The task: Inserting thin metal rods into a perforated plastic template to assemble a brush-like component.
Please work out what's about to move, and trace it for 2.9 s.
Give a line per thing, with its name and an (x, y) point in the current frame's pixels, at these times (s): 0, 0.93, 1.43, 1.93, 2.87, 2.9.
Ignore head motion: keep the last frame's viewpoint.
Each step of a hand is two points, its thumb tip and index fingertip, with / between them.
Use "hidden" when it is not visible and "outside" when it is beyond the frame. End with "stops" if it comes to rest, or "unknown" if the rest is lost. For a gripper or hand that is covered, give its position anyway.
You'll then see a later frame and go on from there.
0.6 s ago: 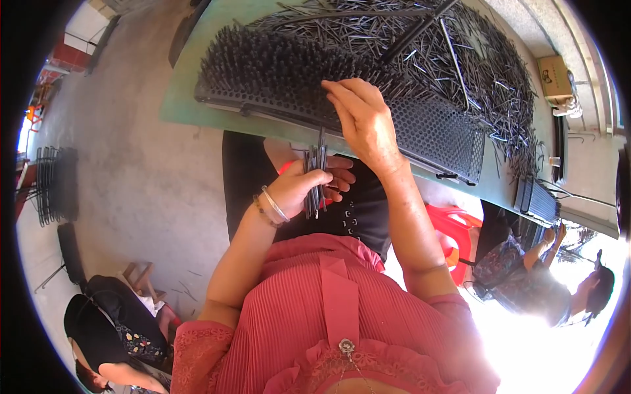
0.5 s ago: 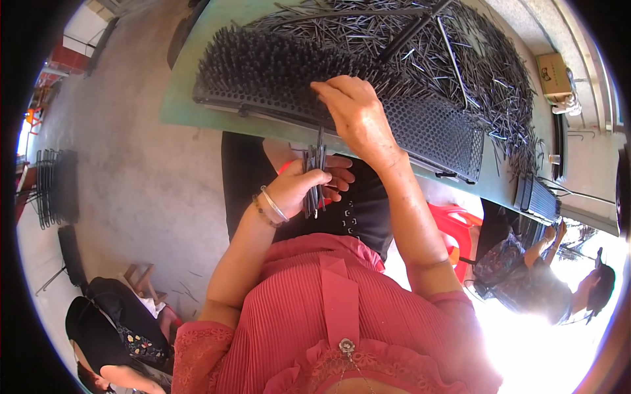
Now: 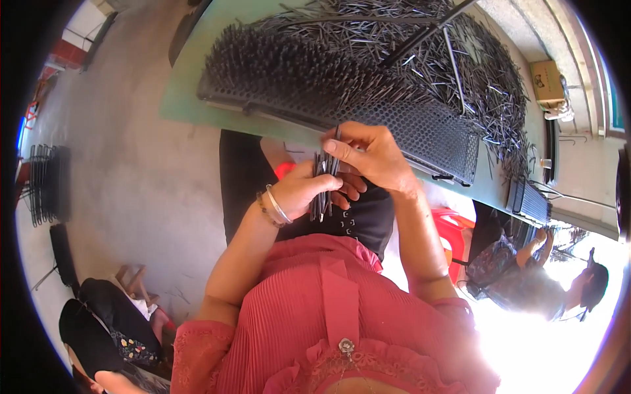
bundle of thin dark rods: (322, 185) (341, 171) (337, 174) (346, 170) (376, 167) (375, 166)
thin dark metal rod: (335, 148) (398, 80) (387, 83) (390, 85) hidden hidden
left hand: (337, 181)/(357, 174) (355, 158)/(366, 162) (352, 165)/(359, 170) (361, 172)/(371, 169) (391, 162)/(397, 165) (390, 163)/(397, 166)
right hand: (329, 141)/(328, 143) (396, 85)/(401, 75) (388, 90)/(392, 81) (390, 95)/(395, 83) (437, 93)/(442, 88) (437, 93)/(443, 88)

